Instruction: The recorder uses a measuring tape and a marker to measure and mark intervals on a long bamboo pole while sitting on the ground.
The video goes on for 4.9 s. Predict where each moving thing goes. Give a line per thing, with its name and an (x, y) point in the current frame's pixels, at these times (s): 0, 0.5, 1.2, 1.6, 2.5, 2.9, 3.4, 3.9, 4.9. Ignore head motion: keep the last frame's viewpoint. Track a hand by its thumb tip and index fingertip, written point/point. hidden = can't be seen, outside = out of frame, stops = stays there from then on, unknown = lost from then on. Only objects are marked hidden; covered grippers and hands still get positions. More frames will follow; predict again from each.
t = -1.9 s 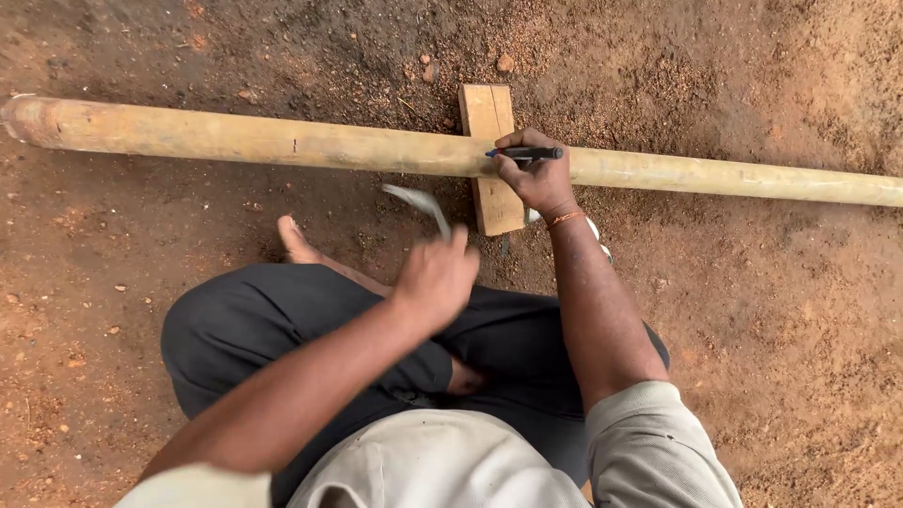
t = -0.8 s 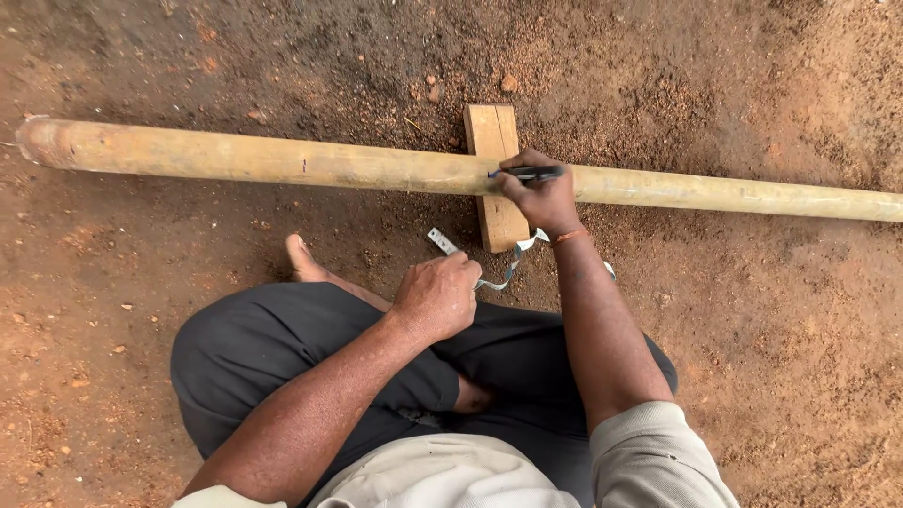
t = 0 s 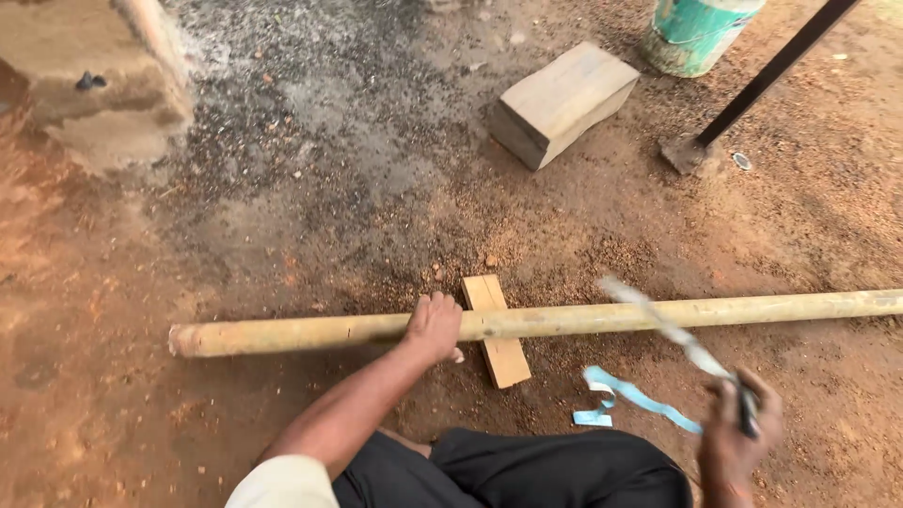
long bamboo pole: (536, 322) (490, 322) (387, 293) (345, 304) (393, 322) stops
white and blue measuring tape: (677, 388) (665, 433) (624, 360) (611, 361) (569, 365) (506, 365) (315, 327) (315, 331) (400, 314)
black marker with blue tip: (745, 406) (737, 467) (695, 368) (682, 363) (641, 349) (467, 334) (343, 311) (342, 314) (485, 307)
left hand: (461, 363)/(447, 318) (438, 334)/(441, 314) (272, 320)/(264, 317) (408, 318)/(394, 303) (454, 373)/(452, 371) (444, 345)/(441, 333) (328, 386)/(294, 336) (325, 376)/(303, 333) (324, 383)/(292, 322)
right hand: (720, 381)/(729, 369) (724, 437)/(731, 436) (686, 365)/(680, 349) unknown

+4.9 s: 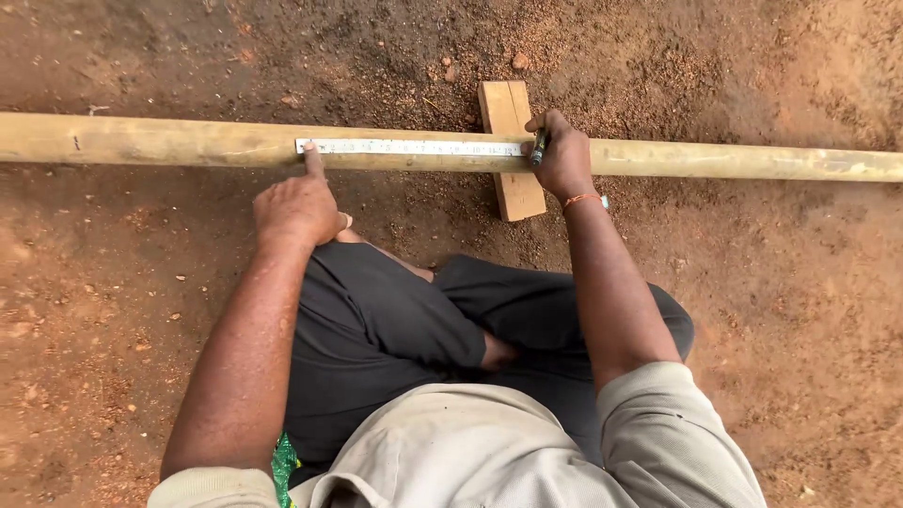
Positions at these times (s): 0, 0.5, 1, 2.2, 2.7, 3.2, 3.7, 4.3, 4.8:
white and blue measuring tape: (437, 147) (435, 150) (440, 156) (424, 150) (428, 154) (409, 142) (435, 151) (472, 156) (474, 186)
black marker with blue tip: (539, 147) (528, 147) (525, 154) (488, 143) (488, 140) (482, 140) (493, 144) (509, 120) (538, 142)
left hand: (349, 223)/(302, 143) (400, 165)/(333, 190) (390, 152)/(330, 178) (393, 146)/(328, 167) (394, 149)/(333, 169) (419, 174)/(409, 149) (450, 189)/(446, 159) (450, 193)/(449, 158) (456, 173)/(456, 164)
right hand: (523, 147)/(531, 134) (514, 151)/(521, 133) (514, 157)/(521, 131) (470, 155)/(478, 133) (472, 154)/(480, 131) (479, 149)/(477, 130) (481, 149)/(483, 128) (482, 130)/(483, 131) (508, 133)/(508, 126)

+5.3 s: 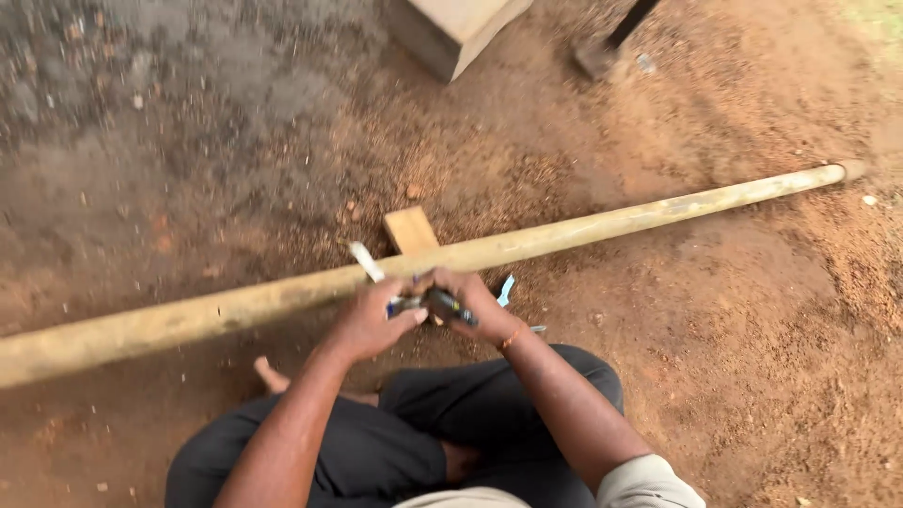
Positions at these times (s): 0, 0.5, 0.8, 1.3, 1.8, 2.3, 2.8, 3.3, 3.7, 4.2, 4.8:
long bamboo pole: (437, 261) (437, 261) (437, 261) (437, 261) (437, 261) (437, 261) (437, 261) (437, 261) (437, 261) (437, 261) (316, 320)
white and blue measuring tape: (388, 282) (423, 297) (380, 283) (336, 287) (338, 288) (343, 287) (364, 318) (418, 360) (418, 359) (420, 363) (494, 316)
black marker with blue tip: (449, 305) (510, 283) (477, 274) (439, 277) (438, 276) (441, 277) (457, 269) (434, 274) (436, 273) (439, 356) hidden
left hand: (415, 315)/(404, 290) (358, 334)/(359, 334) (288, 311)/(287, 302) (226, 310)/(230, 305) (230, 315)/(232, 309) (237, 309)/(240, 302) (318, 394)/(339, 381) (375, 407)/(393, 397) (374, 401)/(394, 393) (400, 350)/(398, 342) (336, 309)/(325, 292)
right hand: (427, 312)/(412, 292) (499, 256)/(485, 253) (457, 260)/(462, 255) (424, 267)/(417, 260) (428, 247)/(422, 252) (431, 250)/(426, 255) (429, 273)/(425, 258) (412, 285)/(410, 272) (412, 285)/(411, 273) (434, 362)/(416, 339) (526, 237)/(512, 237)

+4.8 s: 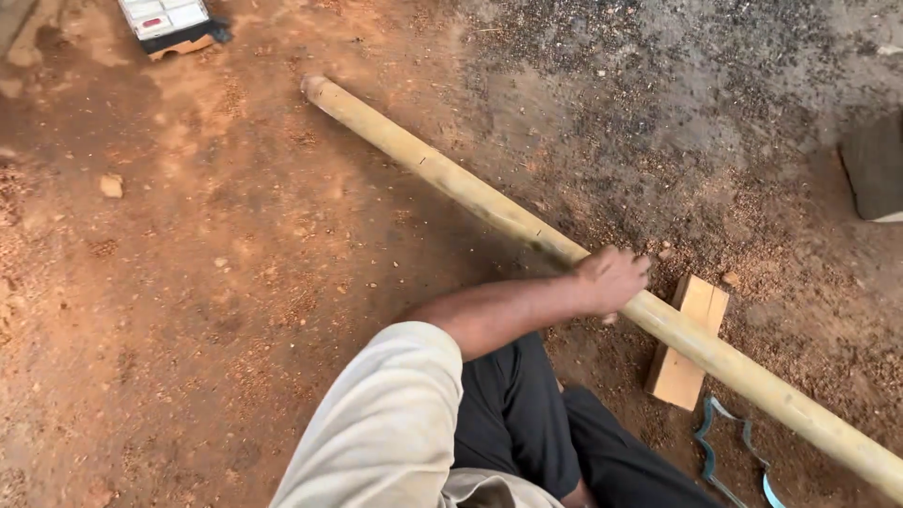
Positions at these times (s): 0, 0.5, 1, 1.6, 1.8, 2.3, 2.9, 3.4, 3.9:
long bamboo pole: (621, 292) (605, 276) (545, 266) (645, 327) (718, 366) (802, 403) (807, 389) (836, 438) (818, 448)
white and blue measuring tape: (734, 444) (744, 449) (752, 452) (772, 492) (817, 504) outside (826, 494) (771, 488) outside
black marker with blue tip: hidden hidden hidden (691, 398) (745, 397) outside (845, 495) (845, 484) hidden
left hand: (623, 300)/(628, 282) (626, 300)/(624, 289) (568, 307)/(570, 284) (519, 220)/(525, 216) (514, 208)/(511, 204) (636, 312)/(649, 258) (745, 426)/(771, 373) (743, 406)/(770, 371) (727, 405)/(754, 375)

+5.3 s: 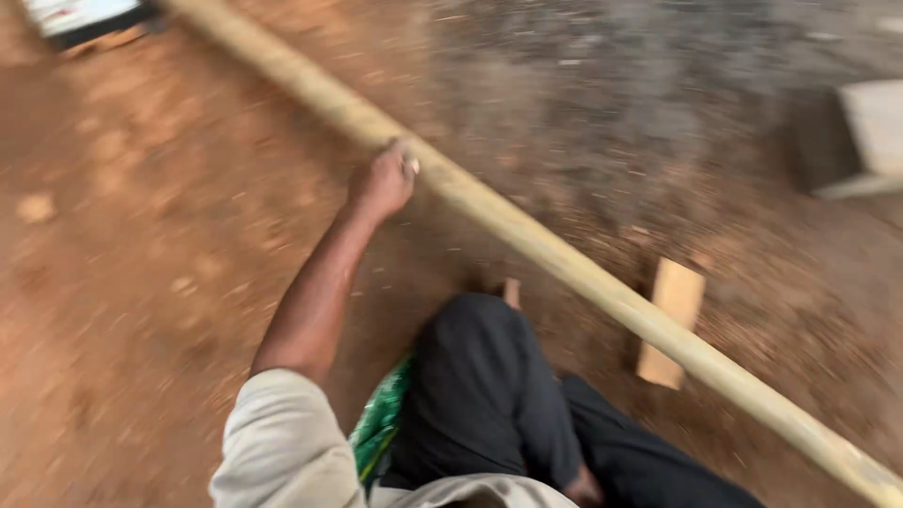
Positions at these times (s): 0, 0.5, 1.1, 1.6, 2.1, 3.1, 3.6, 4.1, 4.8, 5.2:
white and blue measuring tape: hidden hidden outside outside outside (559, 239) (547, 240) (551, 246) (602, 273) (604, 272)
black marker with blue tip: hidden hidden outside outside (692, 393) (578, 258) (576, 254) (575, 258) (680, 319) (675, 312)
left hand: (417, 166)/(411, 141) (285, 90)/(281, 78) (443, 194)/(458, 150) (538, 255)/(546, 212) (678, 386)/(686, 380) (534, 217)/(531, 202) (523, 227)/(512, 222) (537, 234)/(512, 213) (523, 224)/(506, 215) (525, 224)/(511, 215)

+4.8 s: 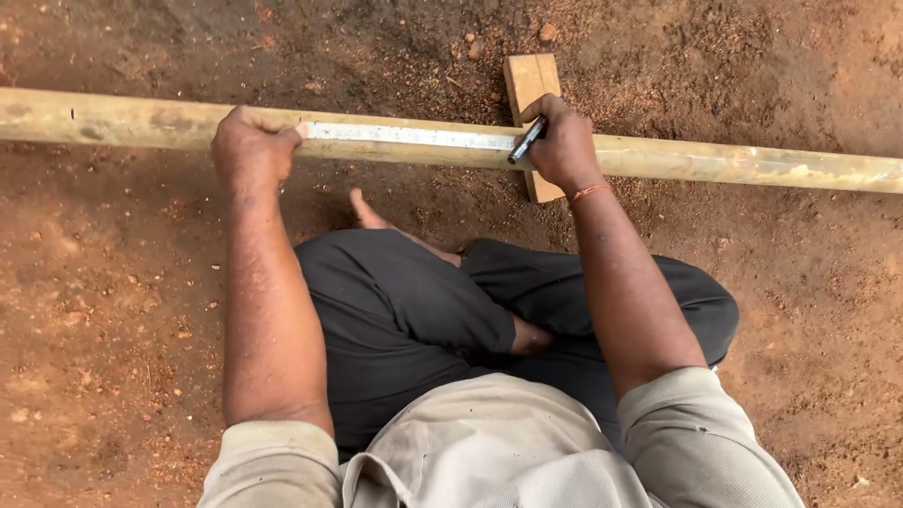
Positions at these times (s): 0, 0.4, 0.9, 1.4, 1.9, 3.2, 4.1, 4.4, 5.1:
long bamboo pole: (451, 148) (451, 148) (451, 148) (451, 148) (451, 148) (451, 148) (451, 148) (451, 148) (406, 155)
white and blue measuring tape: (423, 137) (422, 137) (421, 131) (457, 127) (430, 125) (509, 202) (556, 191) (814, 207) hidden
black marker with blue tip: (528, 140) (519, 135) (522, 132) (616, 53) (528, 82) (538, 118) (659, 225) outside (748, 177)
left hand: (304, 130)/(276, 132) (298, 134)/(273, 133) (469, 173)/(477, 137) (468, 169)/(477, 131) (476, 166)/(479, 129) (475, 229)/(480, 224) (407, 147)/(390, 131) (321, 108)/(299, 54) (409, 176)/(400, 157)
right hand: (522, 140)/(526, 121) (520, 146)/(521, 122) (522, 134)/(526, 114) (556, 54)/(552, 57) (489, 100)/(499, 104) (507, 134)/(507, 119) (632, 207)/(637, 194) (874, 253)/outside (726, 173)/(734, 124)

